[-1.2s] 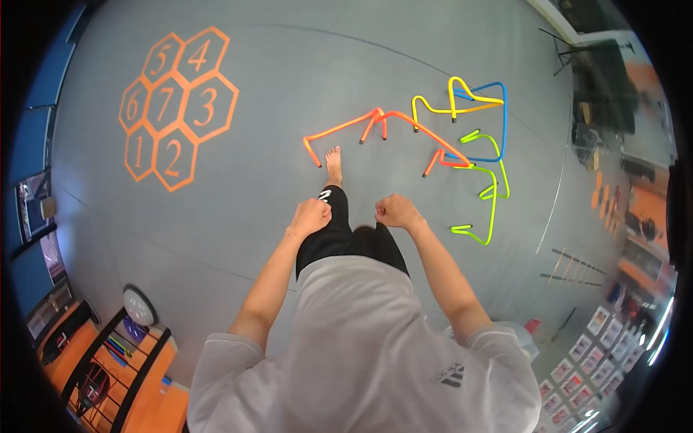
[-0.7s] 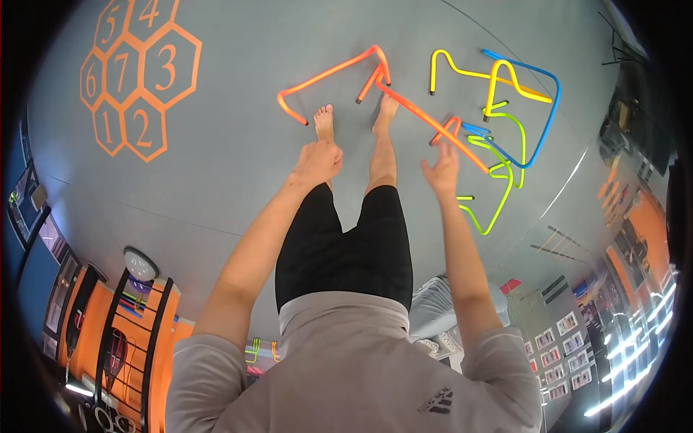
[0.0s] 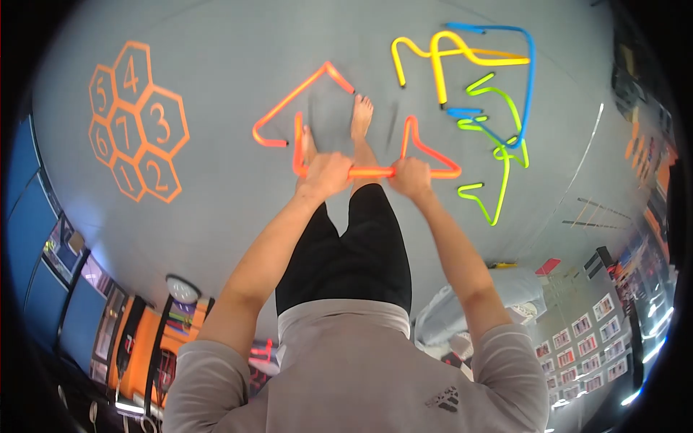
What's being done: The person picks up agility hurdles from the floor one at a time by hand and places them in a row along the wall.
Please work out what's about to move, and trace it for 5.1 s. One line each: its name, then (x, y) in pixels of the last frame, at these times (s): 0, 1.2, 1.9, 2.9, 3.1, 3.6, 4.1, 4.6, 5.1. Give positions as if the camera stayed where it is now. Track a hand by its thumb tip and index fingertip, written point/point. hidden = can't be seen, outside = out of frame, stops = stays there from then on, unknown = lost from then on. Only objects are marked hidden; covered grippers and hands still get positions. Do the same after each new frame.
orange agility hurdle: (377, 172) (226, 419) (378, 417) (369, 404) (366, 401) (361, 401) (347, 399) (327, 394) (311, 394)
left hand: (347, 173)/(345, 167) (227, 419)/(220, 419) (377, 414)/(380, 414) (388, 402)/(391, 403) (382, 401)/(386, 401) (378, 396)/(381, 397) (358, 397)/(361, 397) (339, 391)/(341, 390) (321, 391)/(322, 390)
right hand: (389, 175)/(399, 175) (238, 428)/(248, 432) (374, 416)/(375, 412) (346, 403)/(342, 405) (343, 399)/(340, 401) (347, 396)/(344, 396) (334, 396)/(331, 396) (315, 392)/(313, 392) (301, 391)/(299, 391)

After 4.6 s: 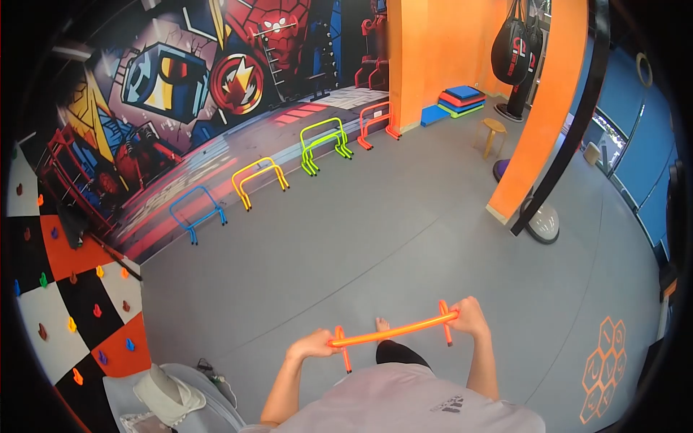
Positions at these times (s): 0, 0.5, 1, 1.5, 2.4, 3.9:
orange agility hurdle: (393, 331) (386, 201) (374, 139) (390, 110) (380, 99) (409, 63)
left hand: (341, 351)/(328, 353) (345, 230)/(338, 233) (345, 162)/(339, 164) (365, 125)/(365, 124) (370, 110)/(368, 111) (416, 88)/(414, 91)
right hand: (448, 319)/(454, 317) (428, 216)/(436, 215) (408, 156)/(410, 156) (416, 126)/(419, 126) (395, 106)/(397, 107) (404, 70)/(405, 70)

